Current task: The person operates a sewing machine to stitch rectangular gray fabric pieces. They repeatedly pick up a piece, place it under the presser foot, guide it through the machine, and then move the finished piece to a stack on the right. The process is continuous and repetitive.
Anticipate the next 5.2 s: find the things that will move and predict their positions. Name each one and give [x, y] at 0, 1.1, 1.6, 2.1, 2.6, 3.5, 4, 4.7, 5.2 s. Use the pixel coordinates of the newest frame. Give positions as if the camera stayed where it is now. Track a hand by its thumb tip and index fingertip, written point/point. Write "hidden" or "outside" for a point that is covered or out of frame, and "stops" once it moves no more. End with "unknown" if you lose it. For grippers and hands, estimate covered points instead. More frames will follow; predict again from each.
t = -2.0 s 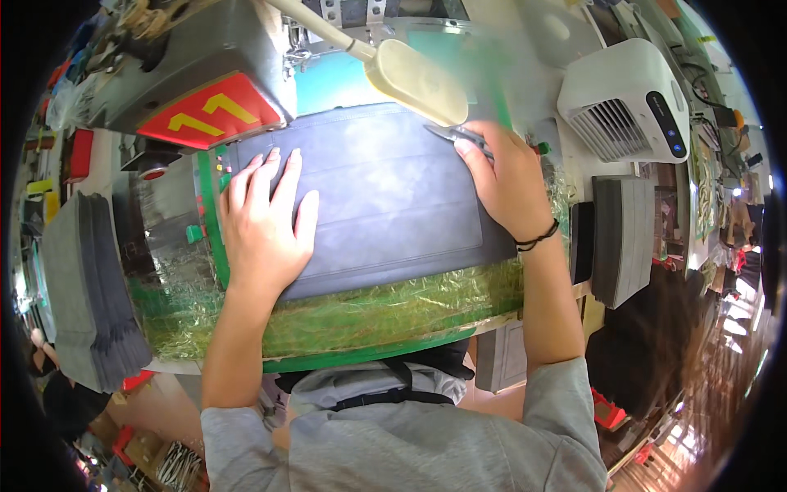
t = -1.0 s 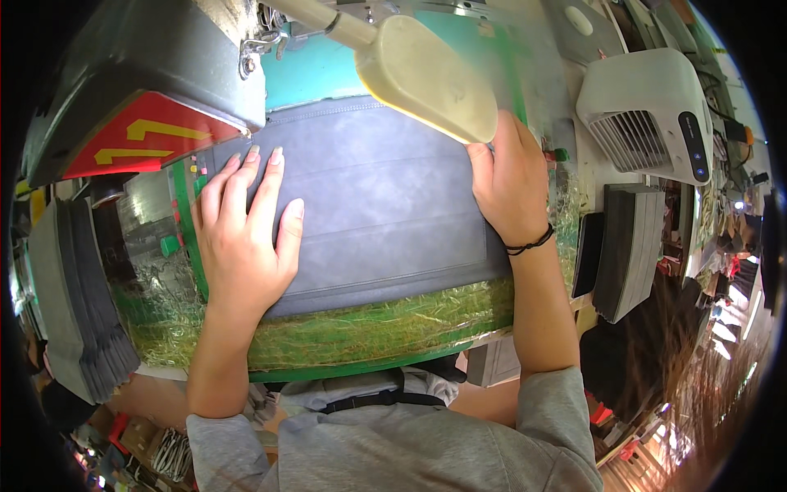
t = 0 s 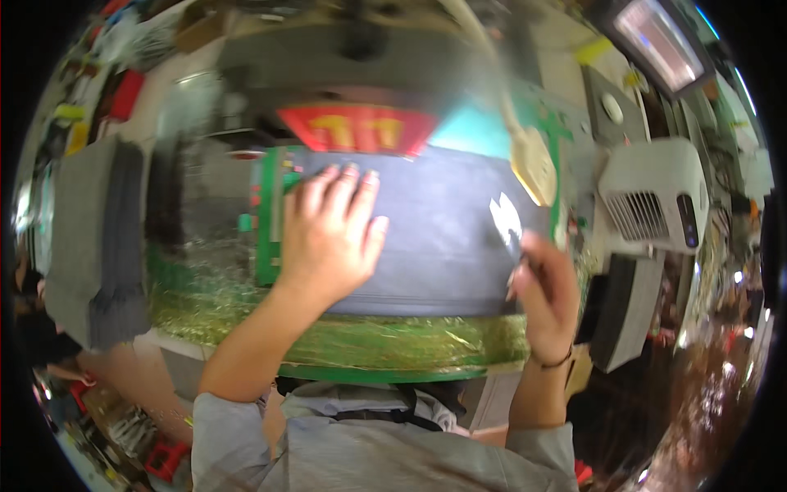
large gray fabric panel with pocket: [412, 231] [430, 230] [430, 231] [422, 231] [394, 225] [338, 223] [332, 222] stops
left hand: [377, 220]/[372, 177] [376, 211]/[368, 172] [374, 214]/[368, 174] [369, 213]/[363, 174] [331, 206]/[326, 169] [348, 205]/[345, 172] [378, 199]/[372, 150] [386, 215]/[378, 166] [364, 207]/[361, 164]
right hand: [512, 272]/[514, 248] [621, 62]/[643, 29] [612, 49]/[630, 16] [608, 51]/[634, 10] [613, 45]/[636, 9] [617, 53]/[643, 9] [533, 229]/[554, 187] [347, 259]/[344, 232] [263, 151]/[282, 170]

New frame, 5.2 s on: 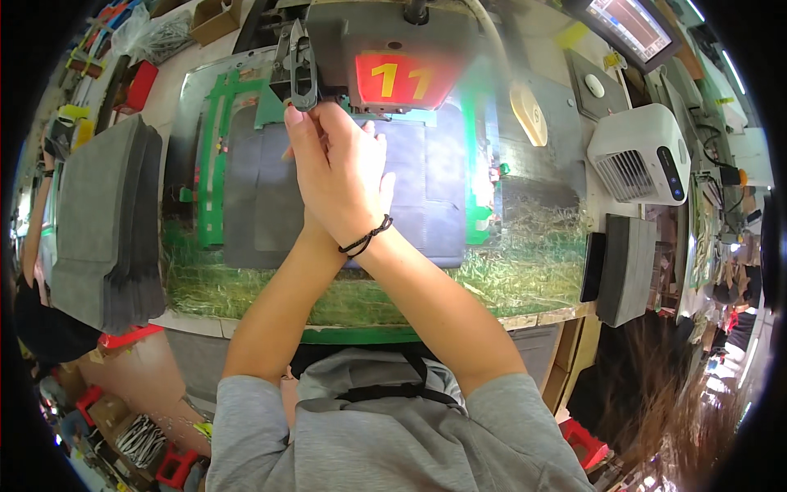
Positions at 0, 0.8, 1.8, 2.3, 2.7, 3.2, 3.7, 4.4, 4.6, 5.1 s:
large gray fabric panel with pocket: [347, 192] [335, 191] [344, 173] [345, 176] [346, 179] [345, 185] [352, 183] [397, 157] [412, 148] [436, 144]
left hand: [378, 179]/[375, 139] [348, 131]/[329, 120] [379, 149]/[368, 116] [383, 162]/[372, 129] [387, 171]/[377, 142] [386, 170]/[383, 160] [390, 170]/[387, 170] [408, 152]/[401, 161] [423, 154]/[414, 152] [371, 141]/[356, 122]
right hand: [296, 117]/[310, 137] [304, 114]/[302, 129] [464, 352]/[478, 334] [478, 362]/[478, 349] [584, 102]/[601, 75] [573, 53]/[601, 35] [578, 55]/[608, 38] [557, 129]/[555, 110] [501, 210]/[505, 185] [516, 242]/[528, 226]

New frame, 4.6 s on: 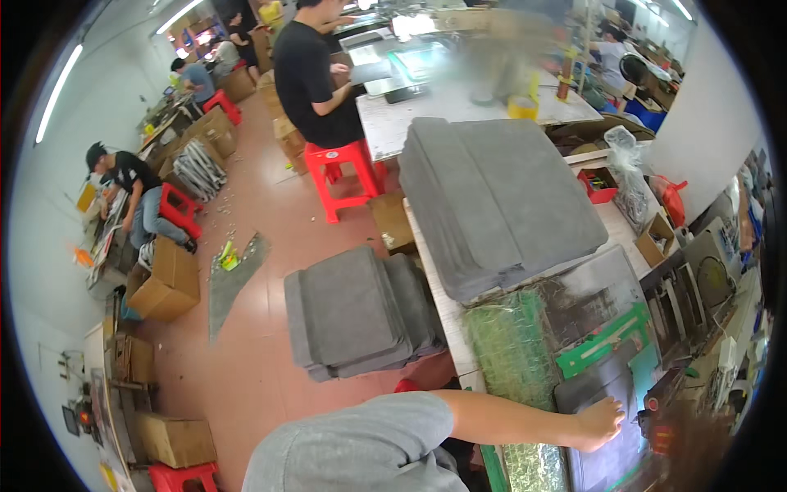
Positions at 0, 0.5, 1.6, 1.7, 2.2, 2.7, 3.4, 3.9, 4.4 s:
large gray fabric panel with pocket: [600, 424] [612, 438] [608, 458] [611, 459] [598, 478] outside outside outside outside
left hand: [606, 437]/[604, 431] [604, 403]/[613, 386] [558, 362]/[554, 357] [557, 372]/[551, 367] [545, 381]/[547, 384] outside/[491, 473] outside outside outside
right hand: outside/[608, 488] outside outside outside outside outside outside outside outside

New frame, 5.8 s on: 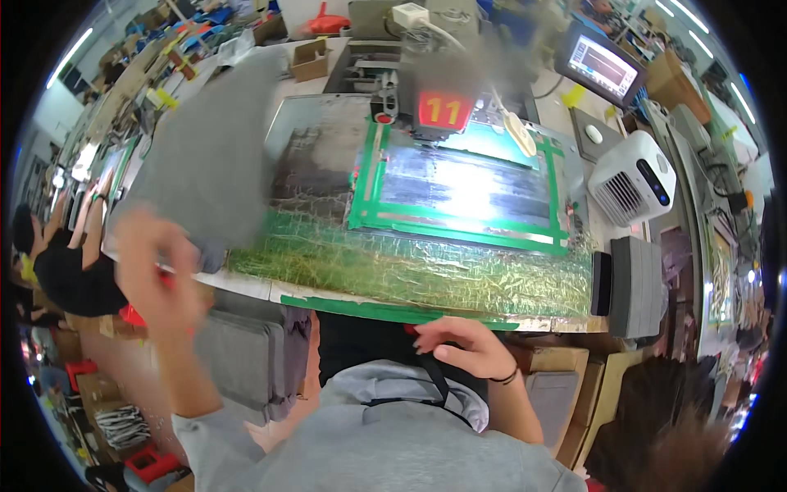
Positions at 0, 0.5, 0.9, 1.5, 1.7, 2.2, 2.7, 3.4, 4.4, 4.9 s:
large gray fabric panel: [209, 160] [460, 256] [467, 223] [463, 214] [460, 214] [465, 216] [463, 217] [464, 217] [458, 205] [454, 208]
small gray fabric rectangle: [642, 285] [642, 285] [642, 285] [642, 285] [642, 285] [642, 285] [637, 281] [637, 283] [527, 243] [473, 201]
left hand: [160, 225]/[154, 219] [423, 256]/[432, 231] [428, 214]/[430, 185] [430, 205]/[428, 178] [421, 205]/[422, 177] [413, 200]/[414, 175] [410, 200]/[409, 174] [410, 205]/[412, 178] [430, 219]/[434, 189] [408, 205]/[417, 187]
right hand: [440, 356]/[423, 333] [528, 306]/[543, 275] [545, 255]/[548, 233] [547, 236]/[562, 214] [537, 237]/[545, 215] [546, 236]/[552, 222] [622, 302]/[628, 293] [628, 308]/[632, 296] [558, 298]/[553, 282] [536, 261]/[519, 230]

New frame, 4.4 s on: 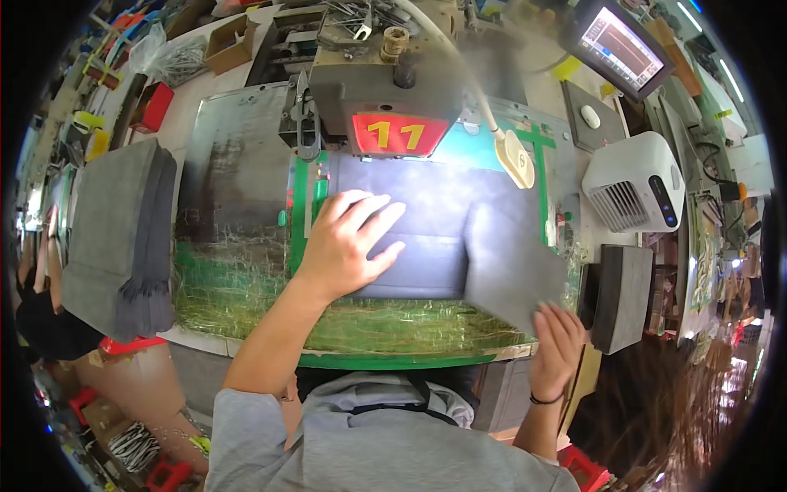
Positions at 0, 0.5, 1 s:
small gray fabric rectangle: [514, 268] [449, 224] [450, 221]
left hand: [395, 245]/[400, 209] [368, 229]/[378, 204] [359, 227]/[377, 201]
right hand: [544, 331]/[540, 315] [523, 281]/[505, 248] [521, 280]/[504, 246]

